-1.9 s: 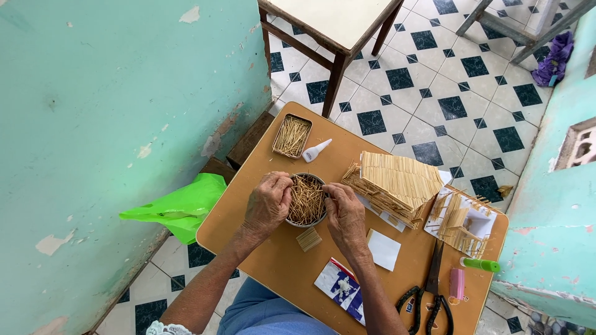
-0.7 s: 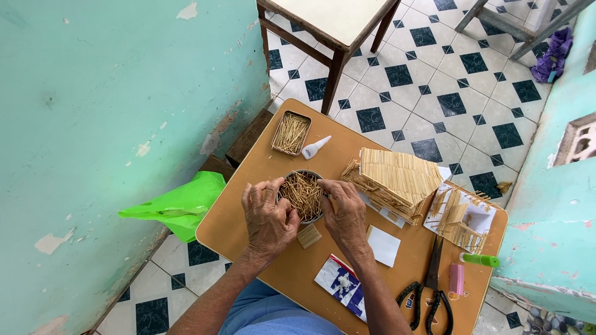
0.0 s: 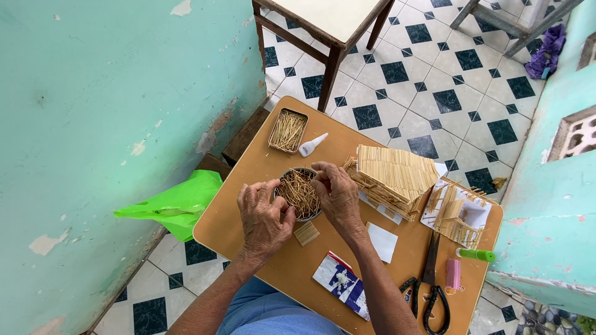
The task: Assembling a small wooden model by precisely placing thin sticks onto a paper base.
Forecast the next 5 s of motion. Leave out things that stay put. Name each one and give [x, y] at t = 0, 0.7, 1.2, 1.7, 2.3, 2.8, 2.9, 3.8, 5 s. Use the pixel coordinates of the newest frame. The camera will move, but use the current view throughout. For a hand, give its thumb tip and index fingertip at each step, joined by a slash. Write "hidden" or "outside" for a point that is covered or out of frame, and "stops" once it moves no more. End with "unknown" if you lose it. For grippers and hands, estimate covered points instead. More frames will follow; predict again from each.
thin wooden stick: hidden [311, 178] [337, 176] [363, 191] [354, 195] [372, 205] [381, 212] [372, 229] [366, 237]
pair of thin wooden sticks: hidden hidden [328, 195] [332, 203] [341, 203] [348, 205] [349, 206] [378, 224] hidden
left hand: [289, 209]/[281, 211] [284, 205]/[281, 204] [331, 202]/[330, 199] [331, 212]/[331, 212] [338, 211]/[339, 214] [348, 219]/[346, 218] [348, 220]/[347, 217] [365, 228]/[370, 214] [365, 232]/[367, 218]
right hand: [313, 180]/[315, 167] [312, 181]/[313, 168] [335, 180]/[343, 165] [373, 198]/[372, 189] [366, 204]/[361, 191] [384, 220]/[381, 208] [391, 231]/[389, 218] [383, 259]/[383, 231] [390, 259]/[377, 233]

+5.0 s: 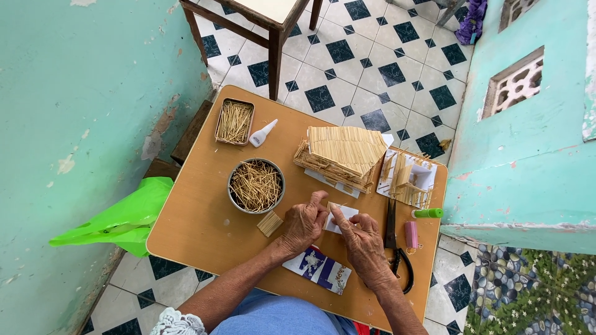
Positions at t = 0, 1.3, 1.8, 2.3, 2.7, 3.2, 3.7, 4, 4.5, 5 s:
right hand: [354, 231]/[336, 209] [346, 235]/[334, 214] [344, 232]/[334, 222] [342, 232]/[331, 223] [342, 232]/[330, 225] [344, 232]/[331, 231] [347, 232]/[332, 223] [348, 227]/[332, 218] [350, 223]/[335, 210] [354, 220]/[336, 205]

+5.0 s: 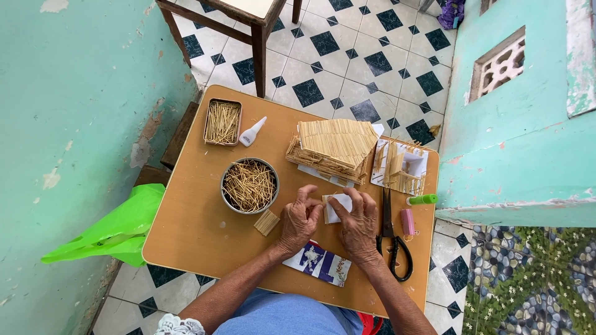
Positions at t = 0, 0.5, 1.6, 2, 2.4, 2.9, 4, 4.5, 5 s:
left hand: [320, 205]/[318, 189] [324, 208]/[323, 189] [325, 205]/[321, 192] [326, 206]/[322, 192] [324, 205]/[322, 189] [320, 206]/[324, 196] [326, 208]/[328, 209] [318, 204]/[317, 206] [314, 205]/[311, 197]
right hand: [349, 212]/[331, 200] [353, 217]/[334, 199] [349, 209]/[330, 197] [357, 212]/[341, 201] [341, 195]/[343, 189] [339, 199]/[340, 197] [338, 214]/[337, 212] [346, 218]/[348, 214] [329, 211]/[332, 207]

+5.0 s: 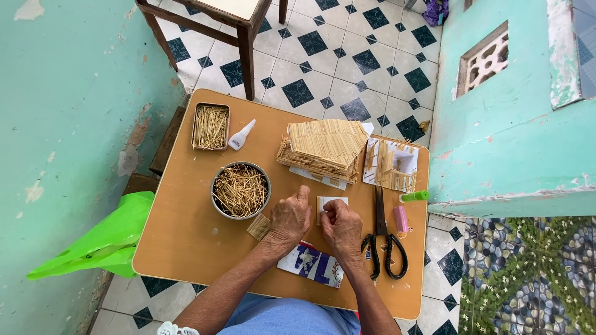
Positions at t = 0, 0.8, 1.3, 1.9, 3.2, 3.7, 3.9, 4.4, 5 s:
left hand: [309, 207]/[306, 199] [310, 215]/[307, 212] [312, 217]/[311, 212] [314, 221]/[315, 207] [315, 218]/[319, 206] [316, 216]/[316, 216] [316, 215]/[314, 215] [317, 212]/[316, 208] [315, 216]/[315, 217]
right hand: [324, 213]/[327, 208] [323, 208]/[322, 208] [330, 209]/[320, 209] [330, 212]/[321, 210] [324, 216]/[316, 212] [328, 220]/[319, 215] [337, 221]/[330, 213] [332, 232]/[328, 211] [336, 235]/[327, 210]

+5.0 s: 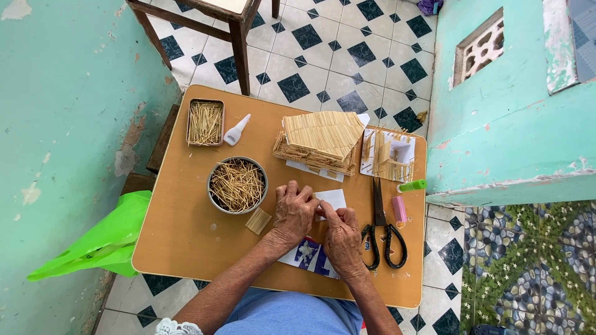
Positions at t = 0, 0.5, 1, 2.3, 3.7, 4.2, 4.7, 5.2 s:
left hand: [314, 209]/[313, 209] [314, 210]/[315, 212] [313, 212]/[314, 211] [307, 224]/[315, 212] [304, 229]/[313, 219] [288, 221]/[296, 214] [294, 217]/[303, 210] [308, 211]/[308, 204]
right hand: [335, 227]/[325, 202] [333, 223]/[325, 196] [334, 229]/[325, 202] [331, 211]/[321, 182] [319, 191]/[308, 189] [320, 214]/[305, 204] [345, 213]/[326, 200] [342, 216]/[324, 208]

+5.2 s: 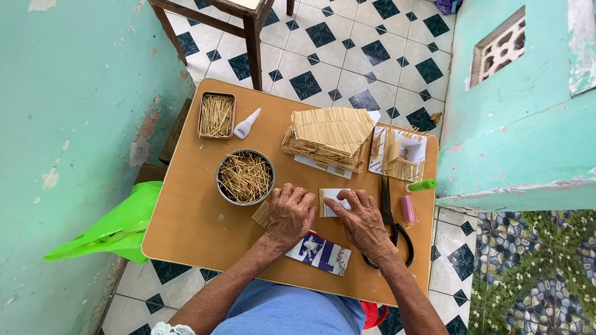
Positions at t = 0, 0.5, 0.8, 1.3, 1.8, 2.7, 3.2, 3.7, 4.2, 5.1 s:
left hand: [312, 206]/[313, 199] [314, 201]/[313, 198] [319, 202]/[326, 197] [319, 200]/[323, 201] [322, 199]/[321, 202] [321, 199]/[319, 205] [324, 202]/[323, 201] [312, 211]/[323, 196] [305, 216]/[322, 199] [309, 212]/[322, 199]
right hand: [346, 212]/[328, 203] [346, 215]/[327, 203] [347, 211]/[327, 204] [347, 212]/[329, 206] [347, 218]/[328, 209] [350, 216]/[332, 203] [339, 228]/[327, 205] [339, 230]/[329, 205] [341, 227]/[331, 203] [338, 232]/[327, 206]

